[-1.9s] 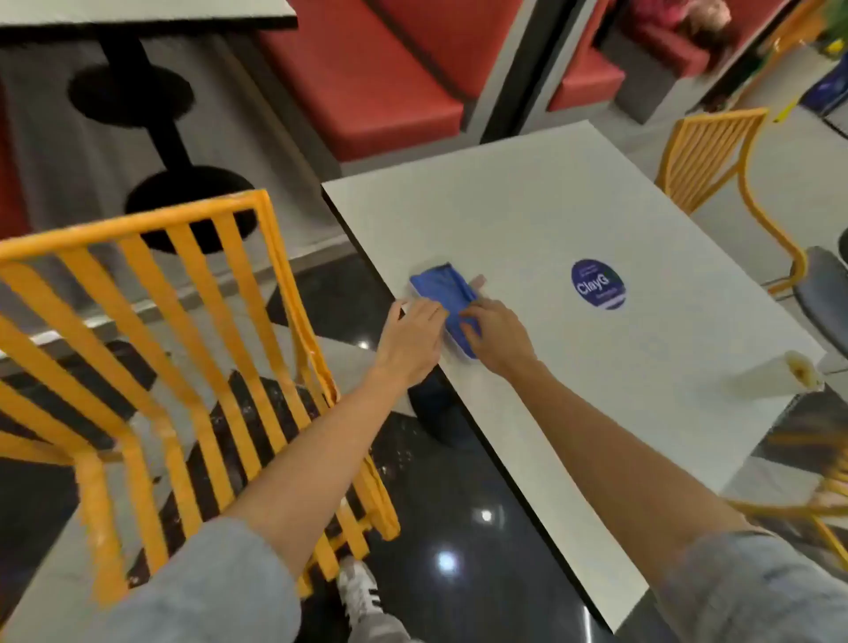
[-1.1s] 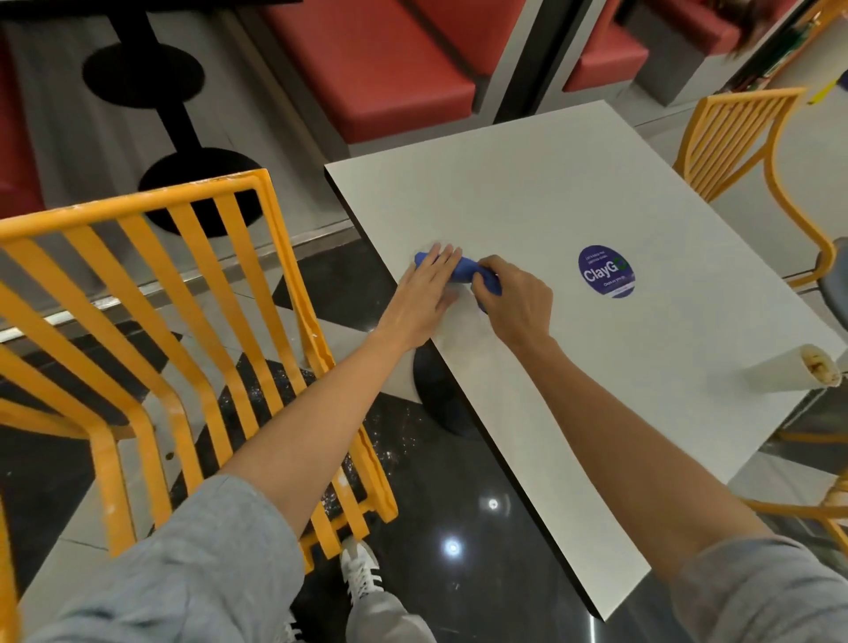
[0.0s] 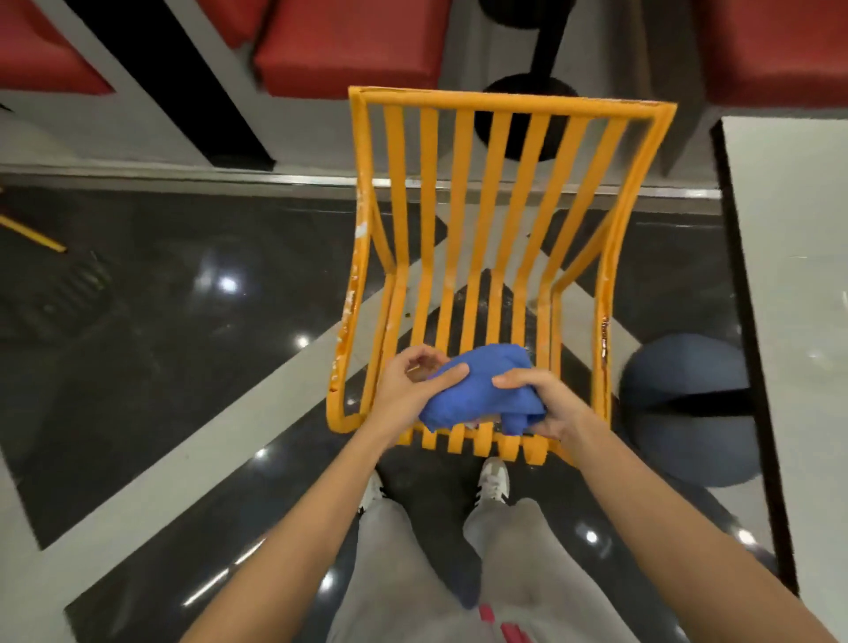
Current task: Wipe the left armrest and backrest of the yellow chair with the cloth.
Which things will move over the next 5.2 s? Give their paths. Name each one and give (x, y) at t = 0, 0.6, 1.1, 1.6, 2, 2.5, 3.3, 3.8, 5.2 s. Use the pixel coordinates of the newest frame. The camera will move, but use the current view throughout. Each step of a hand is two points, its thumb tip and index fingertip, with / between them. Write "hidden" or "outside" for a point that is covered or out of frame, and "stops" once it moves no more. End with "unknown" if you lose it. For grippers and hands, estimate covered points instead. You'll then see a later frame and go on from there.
blue cloth: (484, 387) (354, 396) (335, 390) (340, 394) (355, 386) (340, 358) (347, 342) (350, 355) (341, 362)
left hand: (464, 366)/(451, 370) (305, 372)/(319, 365) (298, 378)/(325, 368) (287, 376)/(324, 372) (302, 376)/(326, 371) (329, 391)/(326, 369) (332, 395)/(329, 373) (332, 395)/(329, 372) (338, 405)/(332, 383)
right hand: (478, 395)/(468, 384) (346, 376)/(353, 405) (332, 378)/(348, 368) (338, 382)/(354, 375) (351, 369)/(361, 372) (337, 347)/(351, 343) (350, 330)/(358, 331) (348, 341)/(356, 343) (339, 354)/(340, 354)

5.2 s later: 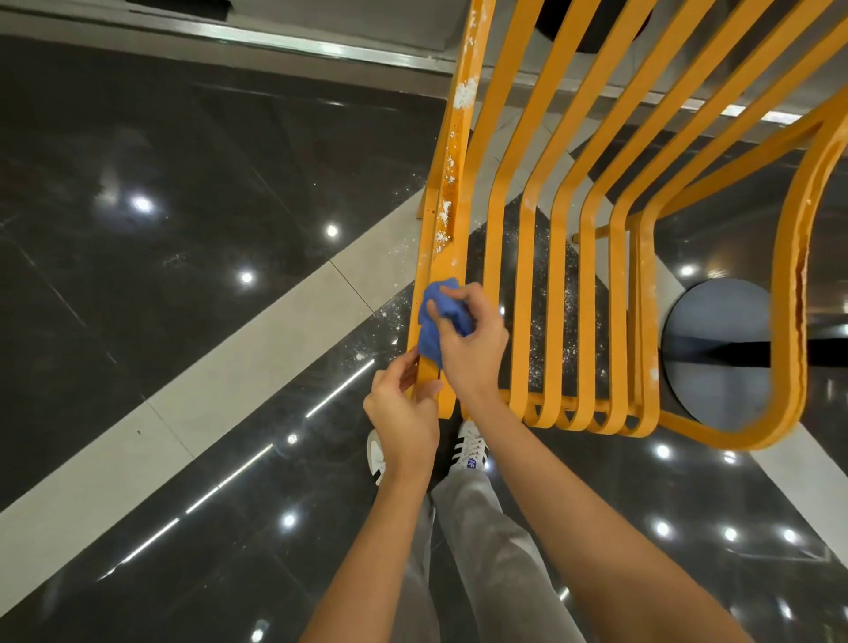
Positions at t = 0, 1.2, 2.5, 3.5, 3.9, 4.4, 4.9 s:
blue cloth: (444, 318) (440, 318) (444, 296) (438, 328) (445, 338) (430, 352) (474, 291)
left hand: (432, 383)/(419, 350) (435, 384)/(420, 357) (432, 379)/(410, 342) (428, 377)/(416, 351) (432, 383)/(411, 367) (424, 406)/(412, 379) (426, 346)/(416, 328)
right hand: (439, 305)/(444, 306) (430, 313)/(440, 293) (453, 274)/(452, 275) (431, 326)/(435, 310) (437, 336)/(437, 311) (415, 357)/(418, 326) (481, 271)/(473, 278)

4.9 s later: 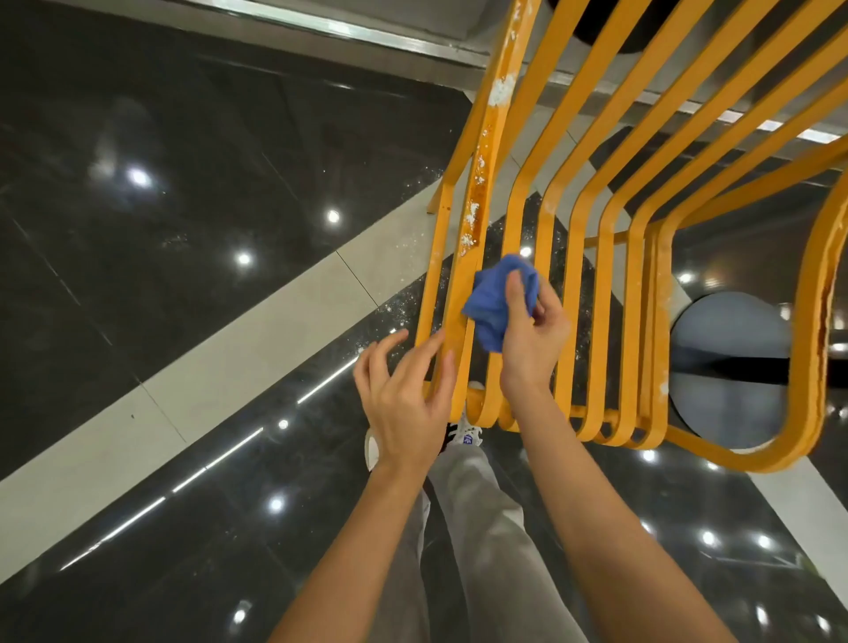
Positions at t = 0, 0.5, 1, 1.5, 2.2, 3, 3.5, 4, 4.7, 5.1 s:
blue cloth: (500, 300) (466, 232) (464, 233) (471, 232) (470, 233) (469, 240) (462, 239) (479, 212) (481, 169) (484, 156)
left hand: (446, 353)/(437, 334) (453, 302)/(445, 287) (445, 306)/(436, 288) (445, 306)/(437, 288) (444, 305)/(441, 291) (445, 306)/(445, 297) (443, 309)/(443, 300) (468, 268)/(449, 246) (475, 252)/(441, 224) (477, 251)/(445, 222)
right hand: (509, 280)/(499, 286) (463, 228)/(468, 212) (473, 208)/(475, 221) (487, 217)/(485, 218) (485, 217)/(484, 217) (482, 225)/(484, 233) (469, 216)/(473, 223) (485, 192)/(490, 190) (488, 142)/(487, 165) (493, 124)/(495, 160)

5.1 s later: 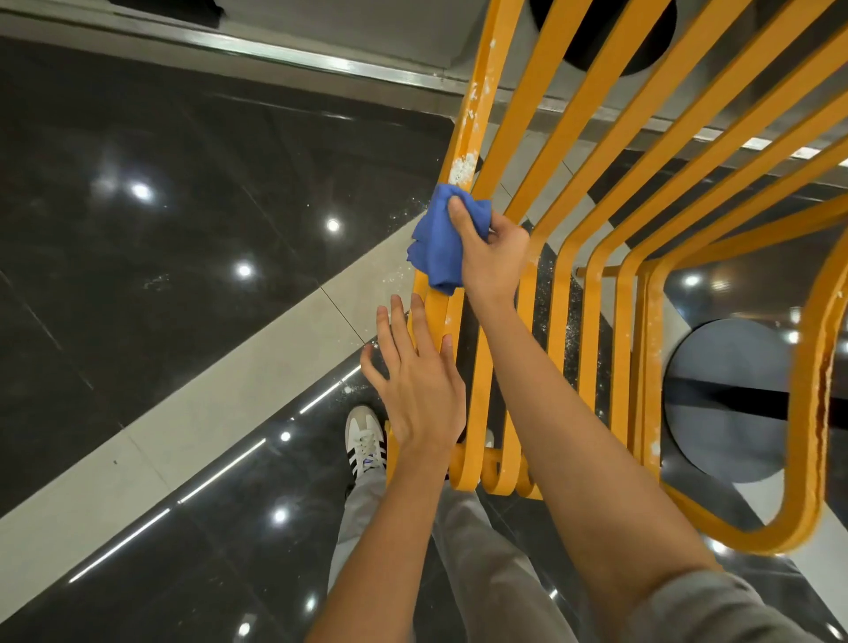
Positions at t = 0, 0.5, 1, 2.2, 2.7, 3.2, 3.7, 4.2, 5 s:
blue cloth: (447, 235) (453, 242) (441, 254) (447, 215) (453, 178) (455, 183) (467, 201) (500, 207) (468, 193)
left hand: (441, 336)/(408, 302) (441, 337)/(410, 305) (445, 336)/(412, 306) (451, 357)/(410, 313) (445, 337)/(413, 310) stops
right hand: (455, 202)/(459, 239) (458, 220)/(457, 244) (453, 234)/(446, 235) (420, 219)/(485, 183) (449, 149)/(460, 172) (475, 158)/(466, 187) (479, 178)/(474, 198) (503, 184)/(511, 171) (460, 191)/(469, 177)

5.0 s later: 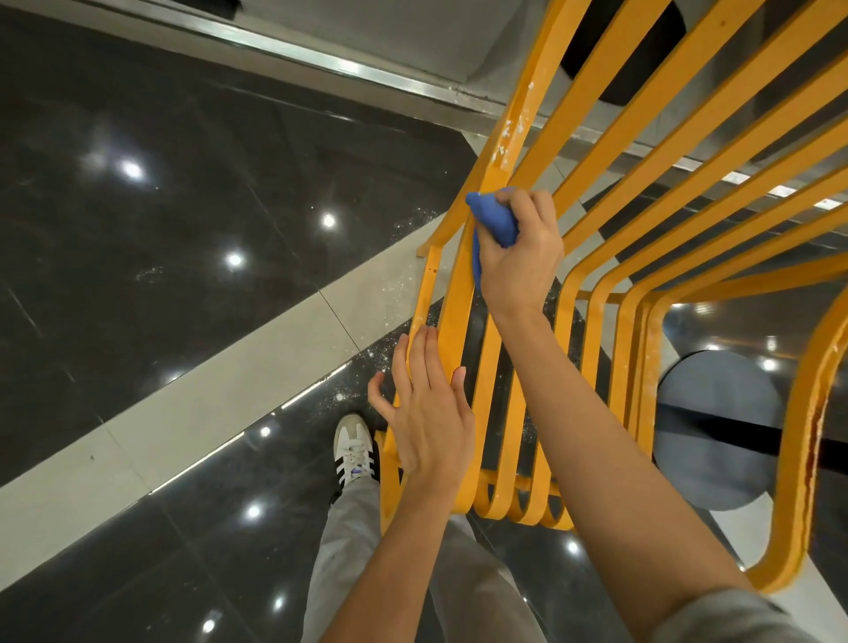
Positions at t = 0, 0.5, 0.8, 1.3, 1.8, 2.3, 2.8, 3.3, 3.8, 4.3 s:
blue cloth: (490, 225) (489, 244) (480, 262) (491, 338) (468, 331) (570, 147) (528, 138) (528, 162) (499, 200) (514, 143)
left hand: (454, 364)/(427, 334) (454, 367)/(427, 334) (455, 365)/(427, 335) (449, 365)/(432, 335) (437, 372)/(430, 337) (447, 307)/(436, 276) (467, 292)/(456, 247) (468, 290)/(454, 247) (478, 298)/(455, 259) (466, 290)/(456, 246)
right hand: (482, 223)/(493, 210) (483, 244)/(488, 229) (473, 257)/(477, 246) (484, 315)/(483, 312) (471, 314)/(460, 310) (585, 135)/(578, 130) (520, 132)/(529, 137) (512, 159)/(519, 174) (479, 194)/(499, 187) (496, 130)/(512, 144)

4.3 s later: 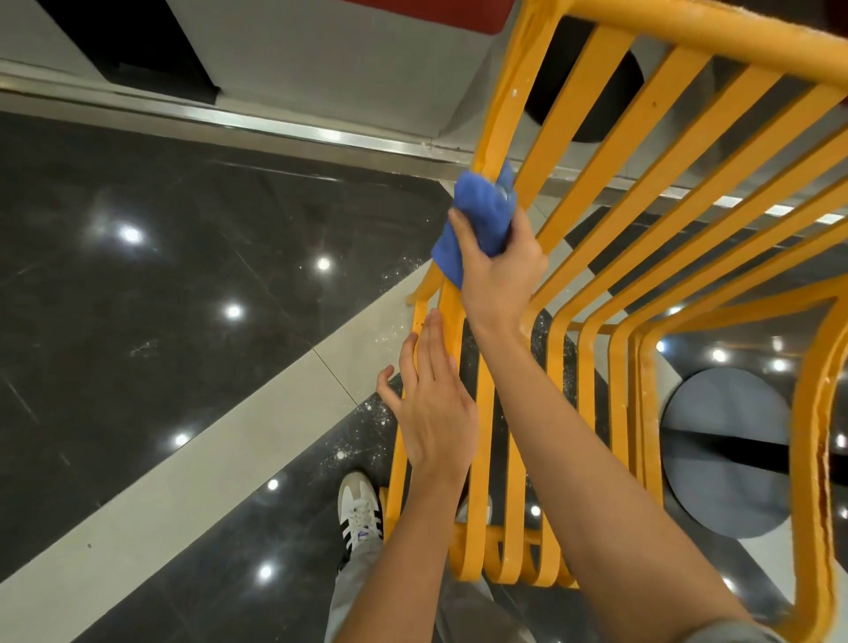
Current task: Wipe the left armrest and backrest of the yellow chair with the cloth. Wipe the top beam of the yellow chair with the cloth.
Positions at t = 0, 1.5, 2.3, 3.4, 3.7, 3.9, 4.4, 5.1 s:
blue cloth: (476, 220) (526, 104) (537, 98) (527, 152) (645, 187) (720, 152) outside outside
left hand: (447, 359)/(432, 316) (449, 353)/(436, 313) (451, 354)/(436, 312) (451, 351)/(436, 313) (448, 294)/(435, 261) (458, 187)/(446, 151) (547, 2)/outside (519, 37)/outside
right hand: (456, 211)/(474, 220) (511, 86)/(524, 99) (517, 64)/(538, 87) (514, 112)/(529, 134) (676, 120)/(629, 137) outside/(731, 67) outside outside

